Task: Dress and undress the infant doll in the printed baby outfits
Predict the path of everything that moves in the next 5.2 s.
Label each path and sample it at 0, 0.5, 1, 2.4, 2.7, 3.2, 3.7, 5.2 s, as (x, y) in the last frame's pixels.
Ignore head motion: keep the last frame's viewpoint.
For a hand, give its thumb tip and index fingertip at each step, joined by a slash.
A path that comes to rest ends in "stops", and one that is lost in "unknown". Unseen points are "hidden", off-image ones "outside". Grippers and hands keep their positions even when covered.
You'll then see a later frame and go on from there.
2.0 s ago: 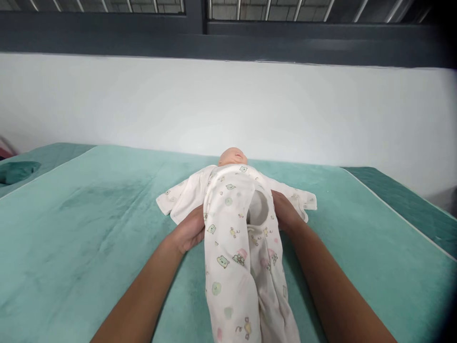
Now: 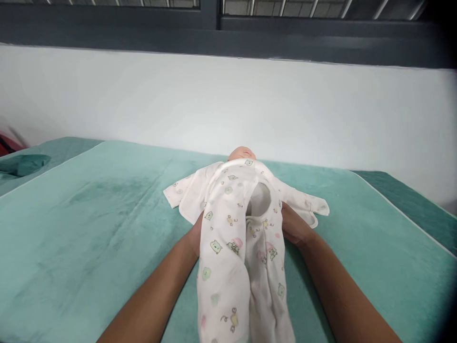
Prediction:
white printed baby pants: (243, 244) (248, 245) (249, 246) (248, 253) (248, 253) (248, 253) (248, 253) (246, 247)
white printed baby shirt: (203, 186) (203, 186) (203, 186) (240, 176) (242, 172) (243, 176) (217, 206) (217, 206)
left hand: (225, 204)/(219, 219) (231, 206)/(227, 215) (227, 201)/(227, 192) (220, 175)/(222, 173) (233, 176)/(227, 180) (220, 177)/(224, 173) outside/(237, 336) (221, 223)/(222, 224)
right hand: (260, 216)/(257, 210) (259, 203)/(256, 192) (264, 195)/(261, 186) (263, 176)/(259, 175) (256, 178)/(259, 182) (264, 171)/(260, 170) outside/(305, 340) (267, 228)/(262, 228)

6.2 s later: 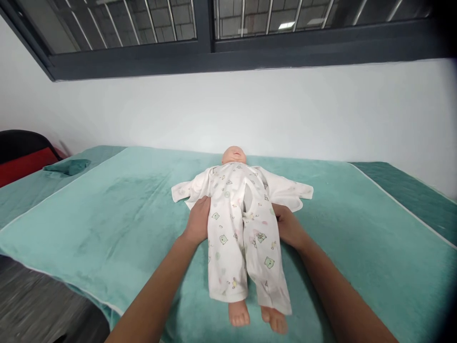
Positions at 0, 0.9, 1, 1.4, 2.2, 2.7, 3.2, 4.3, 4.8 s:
white printed baby pants: (243, 234) (244, 222) (243, 222) (239, 230) (236, 235) stops
white printed baby shirt: (204, 184) (204, 184) (204, 184) (204, 184) (235, 180) (236, 181) (238, 183) (233, 193) (227, 189)
left hand: (218, 211)/(216, 212) (219, 212)/(219, 210) (217, 210)/(216, 207) (206, 205)/(210, 203) (195, 198)/(194, 198) (193, 197)/(193, 197) (193, 194)/(191, 193) (189, 195)/(190, 191) (219, 178)/(226, 173)
right hand: (260, 220)/(257, 223) (257, 208)/(254, 208) (258, 207)/(254, 209) (265, 216)/(263, 223) (294, 192)/(296, 197) (253, 190)/(248, 192) (265, 206)/(263, 210) (216, 164)/(219, 162) (223, 169)/(214, 172)

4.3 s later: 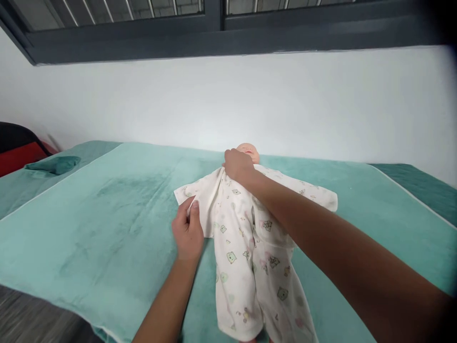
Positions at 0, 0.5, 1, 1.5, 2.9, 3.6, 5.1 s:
left hand: (195, 204)/(196, 197) (240, 187)/(246, 180) (271, 241)/(276, 228) (251, 163)/(254, 167) (254, 161)/(251, 158) (252, 161)/(249, 157) (249, 169)/(251, 174)
right hand: (226, 164)/(228, 162) (237, 173)/(226, 175) (258, 163)/(260, 159) (259, 162)/(260, 168) (257, 160)/(253, 163) (251, 166)/(252, 160) (255, 167)/(255, 168)

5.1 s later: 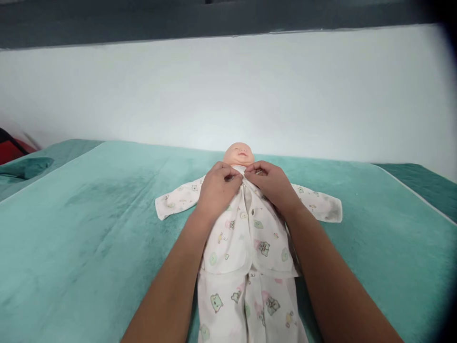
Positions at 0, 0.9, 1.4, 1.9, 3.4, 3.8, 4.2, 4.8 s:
left hand: (240, 177)/(243, 183) (241, 187)/(243, 191) (244, 182)/(243, 190) (252, 183)/(246, 192) (245, 183)/(245, 186) (252, 209)/(247, 215) (254, 216)/(248, 219) (255, 220)/(250, 213)
right hand: (247, 175)/(247, 175) (247, 193)/(262, 203) (252, 187)/(252, 189) (252, 194)/(252, 189) (244, 214)/(256, 208) (253, 224)/(273, 232) (255, 211)/(262, 225) (251, 216)/(258, 230)

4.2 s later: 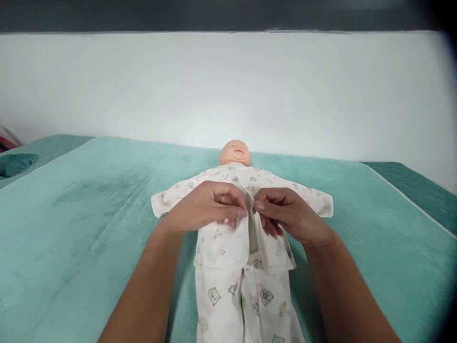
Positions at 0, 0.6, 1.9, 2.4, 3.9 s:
left hand: (251, 212)/(246, 215) (252, 215)/(247, 209) (250, 209)/(245, 203) (245, 227)/(246, 218) (206, 175)/(210, 172)
right hand: (252, 206)/(259, 220) (248, 212)/(255, 225) (248, 224)/(253, 212) (255, 213)/(252, 206) (263, 178)/(257, 171)

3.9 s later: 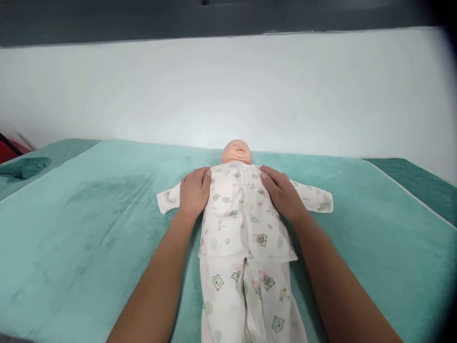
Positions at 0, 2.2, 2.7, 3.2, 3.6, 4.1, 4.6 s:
left hand: (208, 173)/(213, 170) outside unknown

